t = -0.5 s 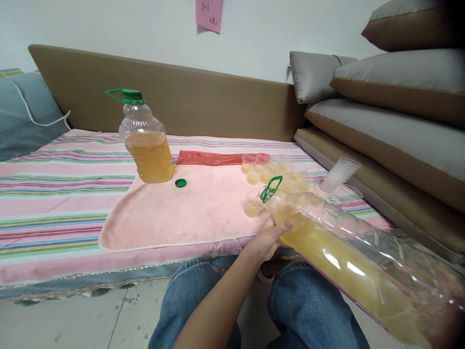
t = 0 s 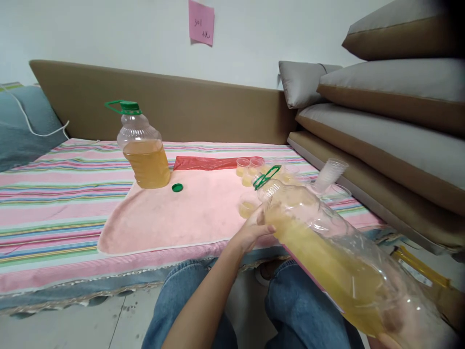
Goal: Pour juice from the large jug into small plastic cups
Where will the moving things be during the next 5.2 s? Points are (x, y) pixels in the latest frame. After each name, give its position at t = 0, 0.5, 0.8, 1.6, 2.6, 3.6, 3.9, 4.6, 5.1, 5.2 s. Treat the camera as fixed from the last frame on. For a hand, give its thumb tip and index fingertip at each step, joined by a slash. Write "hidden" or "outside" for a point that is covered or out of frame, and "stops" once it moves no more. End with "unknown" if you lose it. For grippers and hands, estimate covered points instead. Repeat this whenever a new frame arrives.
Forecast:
large open juice jug with red label: (341, 260) (287, 235) (202, 212) (127, 179) (133, 175) stops
small clear plastic cup: (247, 207) (247, 207) (247, 207) (247, 207) (247, 208) (253, 185) stops
small clear plastic cup: hidden hidden hidden (335, 194) (335, 194) (335, 194) (335, 194) (331, 196) (361, 189) (360, 187)
left hand: (277, 228)/(280, 198) (246, 273)/(265, 210) (191, 230)/(201, 201) (157, 190)/(98, 187) (251, 216)/(232, 193) (260, 189)/(251, 182) (263, 190)/(248, 178) (233, 196)/(231, 205) (216, 195)/(222, 208) (215, 195)/(220, 207)

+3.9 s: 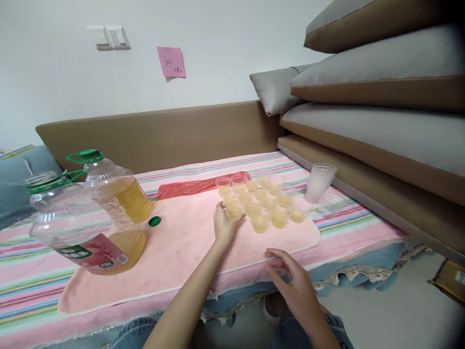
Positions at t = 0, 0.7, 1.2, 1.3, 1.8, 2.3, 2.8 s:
small clear plastic cup: (326, 208) (326, 210) (354, 202) (346, 203) (228, 242) stops
left hand: (244, 214)/(227, 202) (197, 233)/(201, 241) (175, 236)/(188, 248) (173, 237)/(186, 247) (158, 245)/(162, 240) (125, 242)/(49, 245) (119, 241)/(60, 249)
right hand: (269, 263)/(267, 253) (323, 209)/(346, 205) (337, 207)/(367, 203) (327, 213)/(356, 204) (226, 252)/(234, 232) (224, 252)/(236, 229) (224, 258)/(240, 225)

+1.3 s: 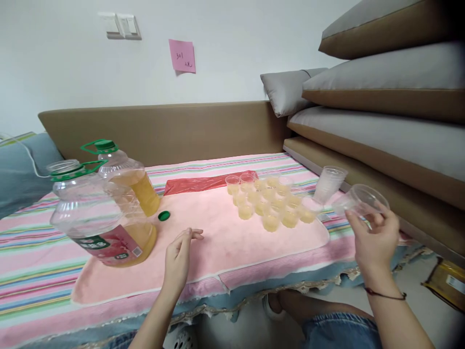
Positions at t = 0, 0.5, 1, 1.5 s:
small clear plastic cup: (361, 204) (241, 237) stops
left hand: (191, 230)/(202, 241) (177, 237)/(179, 233) (139, 234)/(64, 233) (133, 233)/(75, 238)
right hand: (342, 213)/(369, 205) (241, 247)/(246, 228) (237, 247)/(248, 225) (238, 252)/(253, 221)

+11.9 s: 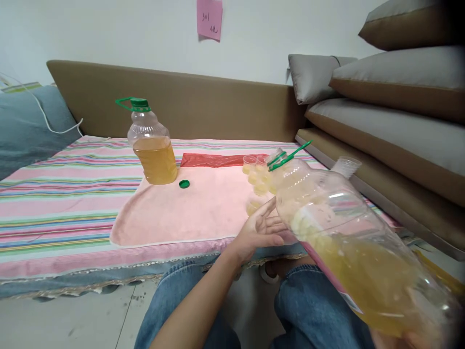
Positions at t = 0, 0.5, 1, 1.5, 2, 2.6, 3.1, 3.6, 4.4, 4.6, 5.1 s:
large open juice jug with red label: (356, 247) (246, 222) (148, 185) (142, 175) stops
small clear plastic cup: (254, 207) (254, 207) (254, 207) (254, 207) (254, 207) (261, 201) (268, 197) stops
stack of clear plastic cups: (344, 172) (344, 172) (344, 172) (344, 172) (344, 172) (344, 172) (344, 172) (344, 172) (360, 185) (367, 190) (289, 262)
left hand: (288, 246)/(282, 197) (233, 245)/(241, 207) (172, 203)/(133, 190) (172, 186)/(112, 180) (217, 201)/(190, 182) (266, 207)/(258, 199) (273, 202)/(264, 194) (271, 202)/(258, 192) (249, 201)/(242, 197) (253, 202)/(247, 198) (277, 227)/(264, 201)

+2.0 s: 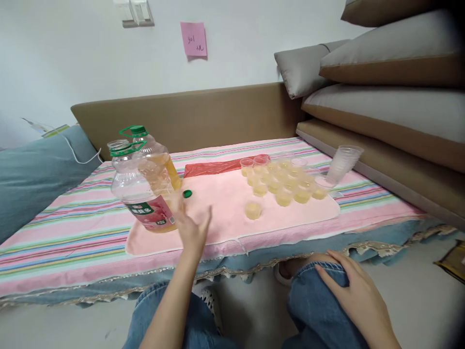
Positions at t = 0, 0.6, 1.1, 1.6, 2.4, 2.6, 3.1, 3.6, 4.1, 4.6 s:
small clear plastic cup: (253, 208) (259, 202) (266, 197) stops
stack of clear plastic cups: (343, 165) (343, 165) (343, 165) (343, 165) (355, 176) (360, 181) (274, 261) (270, 265) (266, 261) (266, 261)
left hand: (211, 207)/(183, 194) (264, 207)/(256, 200) (272, 202)/(262, 195) (267, 202)/(254, 194) (243, 204)/(238, 200) (245, 205)/(241, 201) (263, 228)/(255, 203) (262, 238)/(253, 205) (256, 229)/(243, 200) (252, 229)/(240, 197)
right hand: (320, 266)/(326, 253) (336, 267)/(338, 257) (336, 266)/(338, 257) (351, 218)/(355, 211) unknown

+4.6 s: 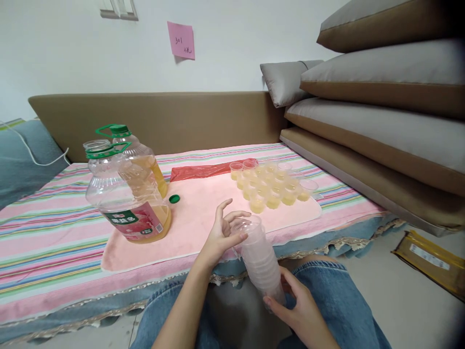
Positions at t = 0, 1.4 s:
stack of clear plastic cups: (263, 267) (295, 248)
small clear plastic cup: (251, 238) (224, 207)
left hand: (248, 234)/(233, 202) (218, 205)/(197, 194)
right hand: (267, 293)/(265, 273) (282, 270)/(286, 258)

